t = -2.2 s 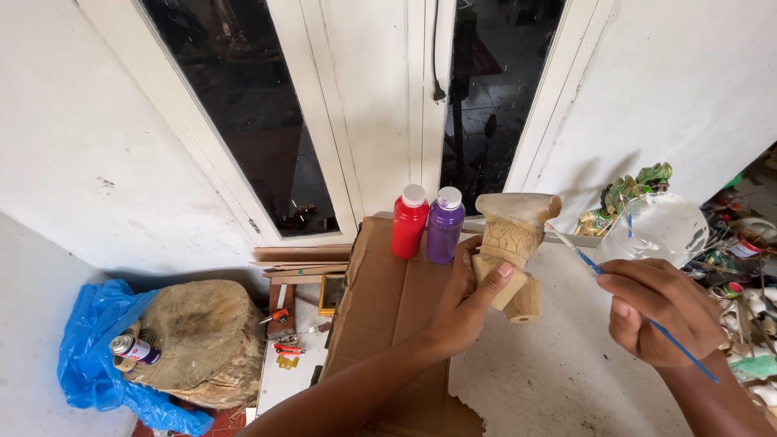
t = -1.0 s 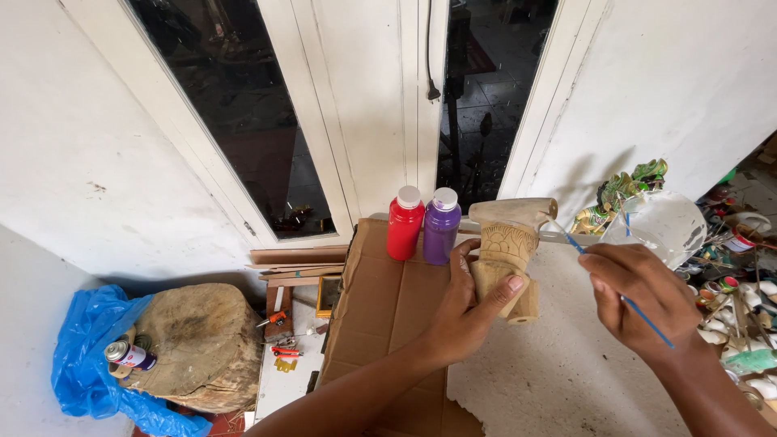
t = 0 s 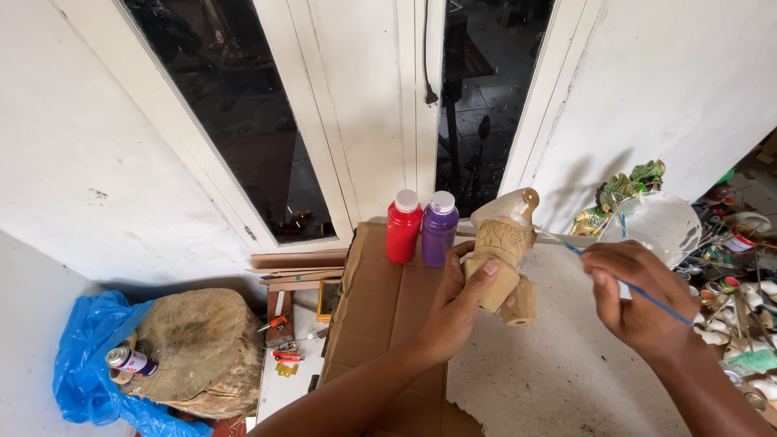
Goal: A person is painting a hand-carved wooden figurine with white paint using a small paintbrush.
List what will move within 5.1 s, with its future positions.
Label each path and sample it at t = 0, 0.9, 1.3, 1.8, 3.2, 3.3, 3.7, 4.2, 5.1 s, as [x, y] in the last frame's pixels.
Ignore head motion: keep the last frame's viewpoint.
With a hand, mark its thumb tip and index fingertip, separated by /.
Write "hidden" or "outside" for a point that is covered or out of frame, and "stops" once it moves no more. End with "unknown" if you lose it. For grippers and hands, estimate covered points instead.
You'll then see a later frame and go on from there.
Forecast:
small blue paintbrush: [611, 276] [602, 285] [598, 279] [605, 277] [610, 267] [607, 280] [603, 271] [622, 263] [649, 246]
right hand: [598, 268]/[587, 259] [585, 282]/[579, 263] [578, 274]/[576, 260] [590, 271]/[584, 260] [596, 268]/[588, 254] [589, 279]/[582, 264] [593, 274]/[579, 256] [618, 260]/[601, 244] [642, 239]/[619, 233]

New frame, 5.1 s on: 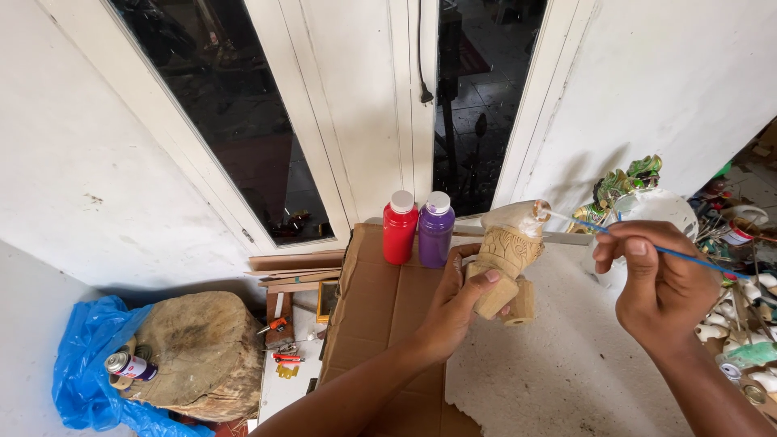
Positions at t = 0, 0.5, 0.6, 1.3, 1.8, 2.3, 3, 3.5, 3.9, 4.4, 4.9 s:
small blue paintbrush: [643, 244] [662, 240] [655, 240] [663, 242] [661, 242] [664, 236] [664, 231] [644, 267] [606, 289] [595, 287] [596, 285]
right hand: [637, 237]/[614, 232] [656, 230]/[633, 231] [650, 232]/[624, 229] [656, 233]/[634, 236] [652, 234]/[628, 234] [664, 228]/[638, 231] [676, 227]/[648, 225] [635, 258]/[610, 252] [590, 280]/[579, 270] stops

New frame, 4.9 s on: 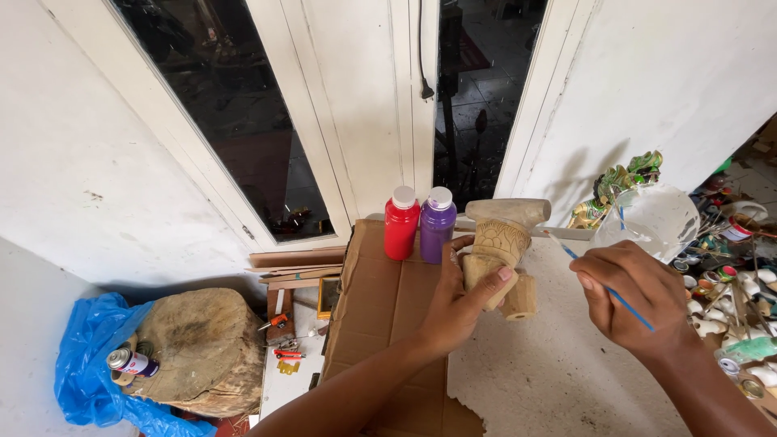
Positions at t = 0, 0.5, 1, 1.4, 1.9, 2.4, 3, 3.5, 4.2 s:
small blue paintbrush: [599, 280] [602, 279] [612, 281] [596, 277] [606, 280] [607, 277] [612, 277] [612, 275] [641, 258]
left hand: [503, 271]/[483, 240] [503, 271]/[481, 241] [505, 273]/[482, 242] [508, 276]/[484, 243] [503, 271]/[486, 247] [506, 277]/[490, 244] [511, 281]/[489, 243] [496, 266]/[492, 251] [484, 260]/[500, 255]
right hand: [588, 274]/[577, 266] [591, 272]/[580, 265] [598, 272]/[581, 260] [581, 273]/[568, 260] [594, 279]/[577, 265] [594, 278]/[576, 258] [599, 271]/[580, 257] [599, 271]/[582, 260] [631, 249]/[612, 245]

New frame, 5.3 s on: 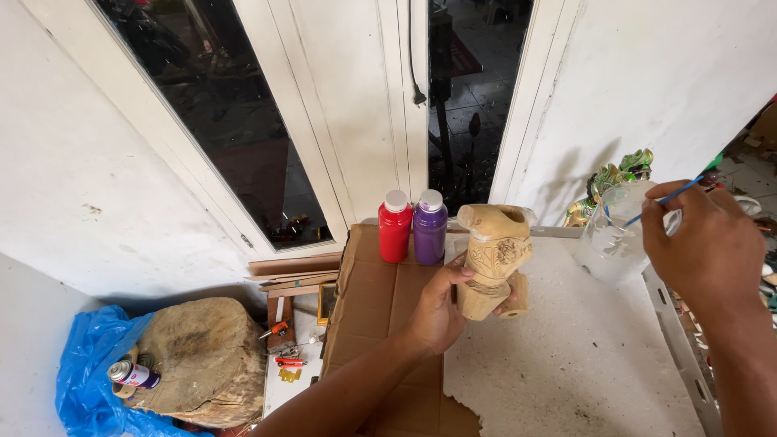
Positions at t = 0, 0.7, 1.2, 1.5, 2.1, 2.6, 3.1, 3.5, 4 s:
small blue paintbrush: [657, 204] [714, 185] [670, 195] [677, 196] [677, 194] [626, 263] [625, 277] [632, 272] [629, 272]
left hand: [471, 273]/[507, 262] [493, 279]/[503, 250] [487, 280]/[499, 244] [479, 280]/[493, 242] [492, 286]/[490, 247] [503, 291]/[496, 245] [504, 292]/[498, 246] [501, 293]/[503, 261] [500, 292]/[503, 263]
right hand: [657, 201]/[658, 205] [694, 182]/[699, 197] [675, 183]/[682, 204] [691, 191]/[671, 196] [722, 202]/[700, 196] [633, 260]/[612, 253] [621, 272]/[600, 266] [629, 265]/[606, 262] [632, 263]/[609, 261]

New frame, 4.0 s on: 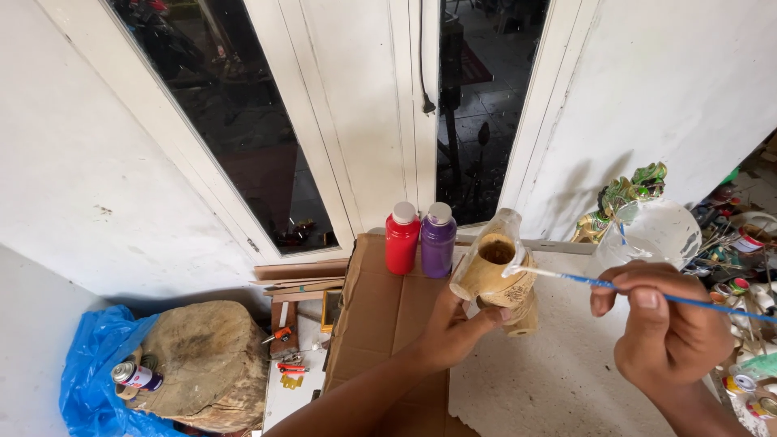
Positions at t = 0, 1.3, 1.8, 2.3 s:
small blue paintbrush: [643, 293] [640, 311] [633, 329] [623, 313]
right hand: [646, 284]/[622, 280] [632, 303]/[607, 295] [623, 322]/[603, 308] [632, 322]/[611, 300]

